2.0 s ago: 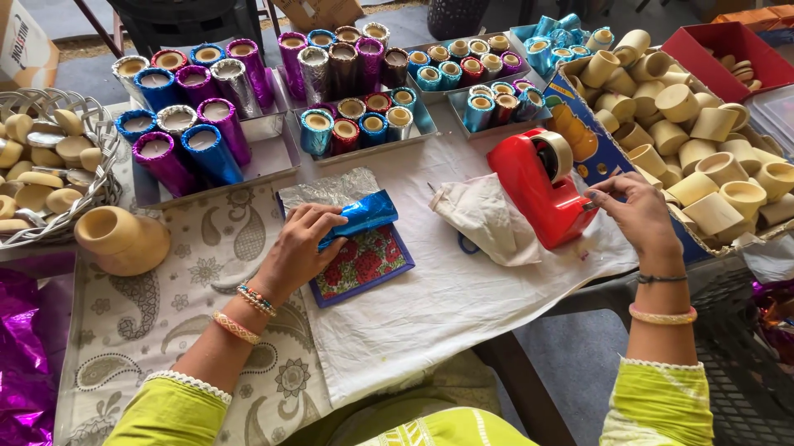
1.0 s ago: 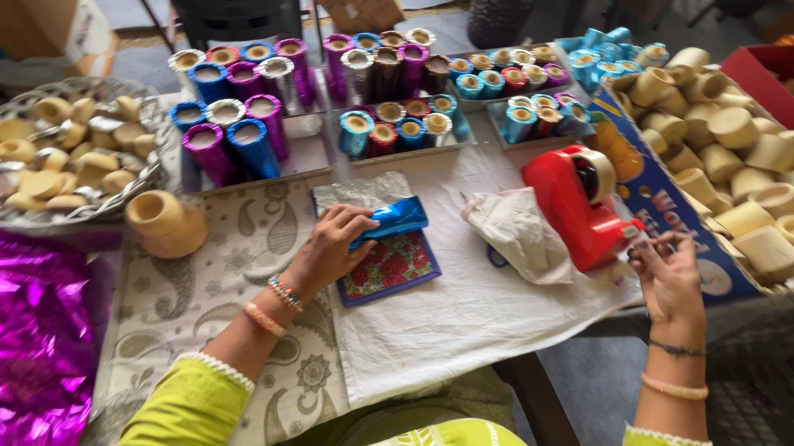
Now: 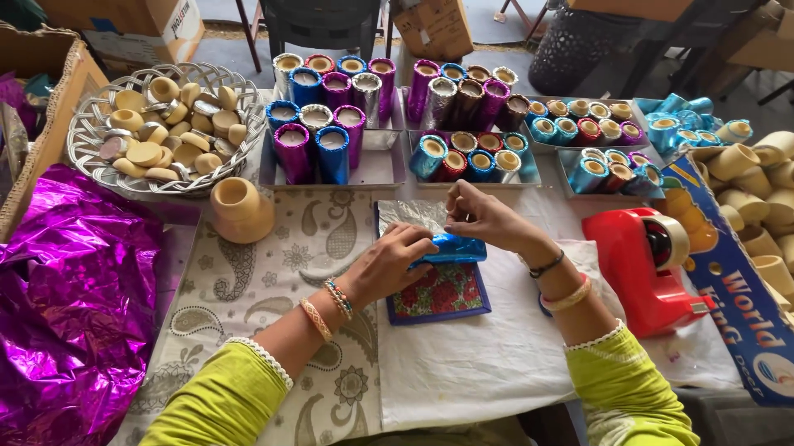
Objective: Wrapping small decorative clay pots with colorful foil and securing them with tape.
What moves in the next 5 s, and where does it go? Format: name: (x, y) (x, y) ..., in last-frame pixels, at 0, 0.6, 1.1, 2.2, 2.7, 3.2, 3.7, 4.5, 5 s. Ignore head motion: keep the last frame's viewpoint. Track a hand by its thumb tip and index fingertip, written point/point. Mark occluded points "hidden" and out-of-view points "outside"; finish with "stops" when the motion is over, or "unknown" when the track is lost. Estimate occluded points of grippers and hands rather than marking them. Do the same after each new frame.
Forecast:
small pot in blue foil: (449, 248) (452, 248) (451, 245) (418, 248) (421, 249) (421, 250) (423, 249) (423, 243) (436, 234)
left hand: (427, 269)/(433, 249) (431, 269)/(437, 249) (430, 269)/(436, 250) (402, 209)/(408, 200) (414, 207)/(414, 194) (413, 205)/(416, 197) (420, 201)/(430, 180) (424, 203)/(422, 198) (438, 223)/(438, 217)
right hand: (447, 227)/(449, 205) (436, 231)/(440, 220) (457, 210)/(451, 203) (444, 261)/(427, 231) (443, 261)/(426, 231) (443, 261)/(426, 232) (447, 259)/(428, 230) (445, 255)/(440, 229) (441, 245)/(450, 196)

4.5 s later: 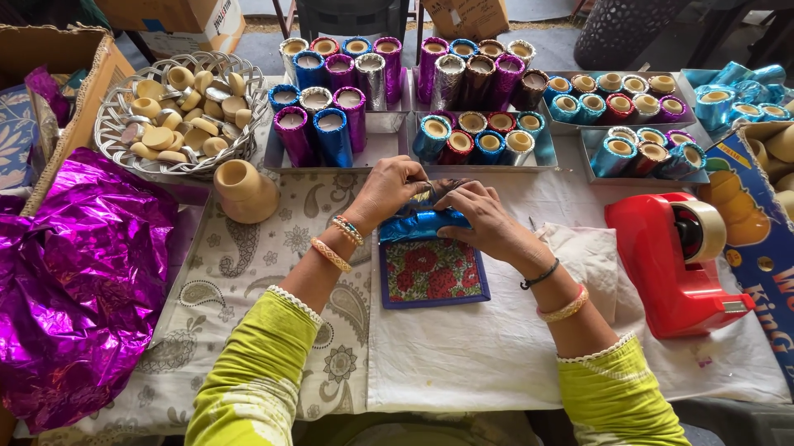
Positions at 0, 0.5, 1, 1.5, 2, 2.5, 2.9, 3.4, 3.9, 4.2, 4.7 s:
small pot in blue foil: (421, 225) (432, 216) (438, 208) (439, 207) (443, 203) (440, 202) (444, 205) (435, 198) (429, 195) stops
left hand: (424, 185)/(422, 180) (434, 205)/(435, 198) (436, 215)/(429, 220) (431, 199)/(427, 196) (428, 199)/(425, 201) (418, 201)/(425, 203) (418, 202)/(422, 206) (414, 200)/(421, 201) (432, 209)/(432, 178) (435, 212)/(433, 184) (435, 207)/(432, 186)
right hand: (441, 238)/(437, 211) (437, 228)/(446, 177) (452, 215)/(467, 198) (430, 217)/(438, 189) (434, 208)/(446, 192) (450, 214)/(451, 207) (455, 204)/(466, 192) (442, 213)/(439, 199) (446, 195)/(441, 187) (447, 195)/(442, 185) (454, 203)/(439, 189)

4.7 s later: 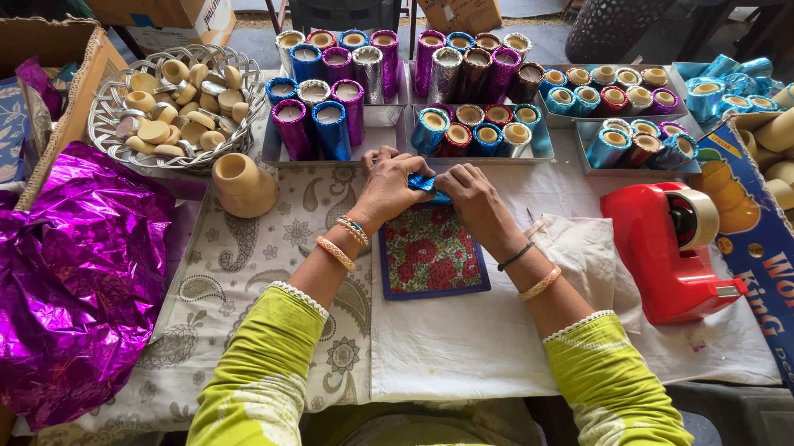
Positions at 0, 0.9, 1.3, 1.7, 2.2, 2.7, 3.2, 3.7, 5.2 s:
small pot in blue foil: (424, 187) (416, 186) (428, 187) (425, 196) (438, 195) stops
piece of clear tape: hidden hidden hidden hidden hidden hidden (703, 252) (729, 283) hidden
left hand: (433, 200)/(429, 179) (407, 188)/(403, 174) (423, 209)/(426, 181) (418, 211)/(418, 188) (420, 213)/(422, 191) (417, 211)/(418, 189) (416, 212)/(418, 189) (416, 213)/(417, 190) (423, 212)/(423, 192)
right hand: (451, 196)/(436, 181) (447, 201)/(435, 184) (443, 206)/(434, 182) (442, 212)/(433, 188) (534, 189)/(539, 176) (717, 264)/(724, 266) (717, 267)/(714, 267) (733, 285)/(760, 276) (565, 267)/(576, 263)

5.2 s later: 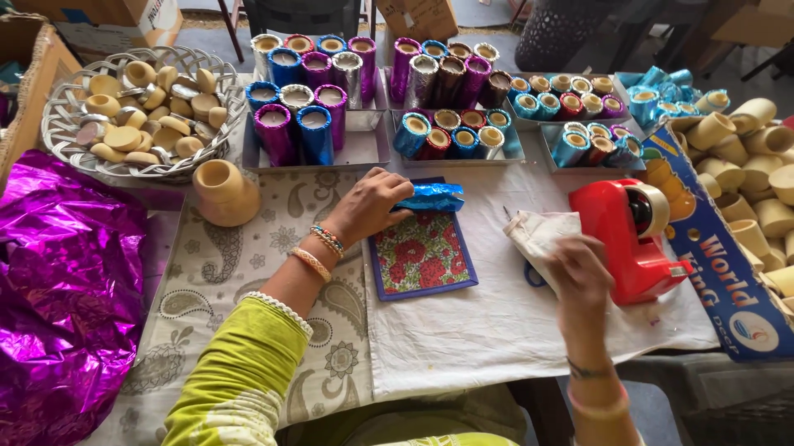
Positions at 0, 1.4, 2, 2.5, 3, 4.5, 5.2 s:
small pot in blue foil: (426, 197) (419, 196) (422, 196) (421, 175) (422, 180) (417, 200) (418, 201)
left hand: (409, 214)/(409, 194) (410, 216)/(420, 190) (409, 215)/(420, 182) (414, 201)/(411, 163) (424, 190)/(408, 151) (411, 190)/(412, 176) (415, 195)/(415, 174)
right hand: (545, 259)/(555, 255) (430, 185)/(433, 177) (426, 197)/(429, 182) (464, 157)/(470, 177) (436, 186)/(437, 159) (419, 193)/(430, 163) (417, 191)/(423, 160)

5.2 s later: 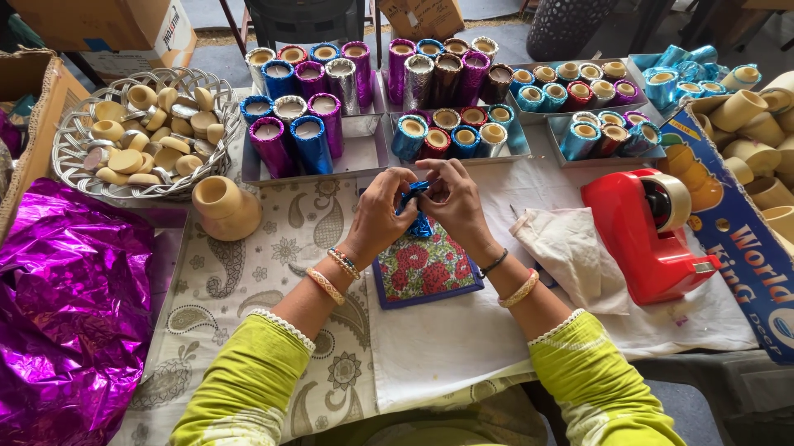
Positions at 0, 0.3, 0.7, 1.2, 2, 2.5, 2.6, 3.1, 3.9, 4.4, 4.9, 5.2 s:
left hand: (414, 201)/(412, 179) (411, 200)/(413, 176) (412, 197)/(409, 173) (408, 193)/(409, 173) (411, 199)/(412, 190) (410, 200)/(410, 191) (409, 200)/(411, 192) (406, 207)/(406, 199) (412, 215)/(417, 197) (413, 213)/(416, 197) stops
right hand: (416, 196)/(420, 164) (418, 194)/(417, 180) (421, 194)/(418, 175) (424, 198)/(418, 183) (423, 199)/(427, 191) (420, 198)/(418, 187) (419, 197)/(419, 189) (422, 211)/(419, 201) (432, 203)/(421, 190) (425, 195)/(417, 179) (425, 199)/(420, 189) (424, 200)/(419, 191)

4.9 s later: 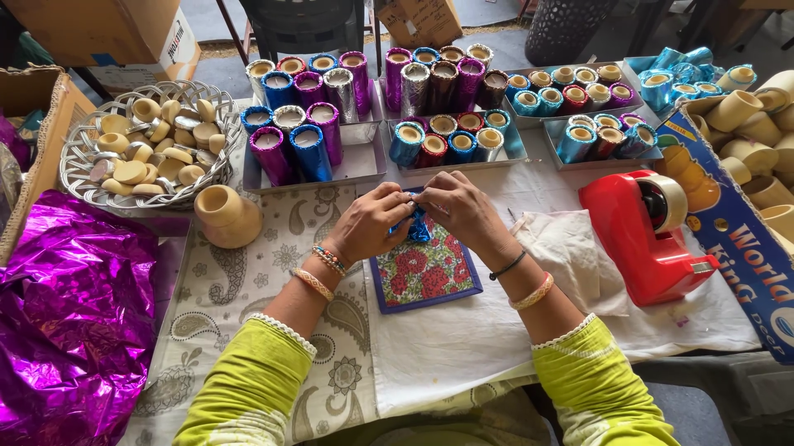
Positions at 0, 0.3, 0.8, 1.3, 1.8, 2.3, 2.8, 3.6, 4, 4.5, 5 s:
piece of clear tape: hidden hidden hidden hidden hidden hidden hidden (672, 233) (680, 240) (683, 236) (700, 251)
right hand: (422, 208)/(417, 198) (421, 209)/(416, 200) (420, 214)/(413, 200) (416, 220)/(407, 200) (488, 211)/(492, 181) (629, 253)/(641, 247) (660, 248)/(670, 249) (678, 244)/(680, 246) (694, 248)/(691, 248) (709, 251)/(707, 251) (706, 263)/(720, 258)

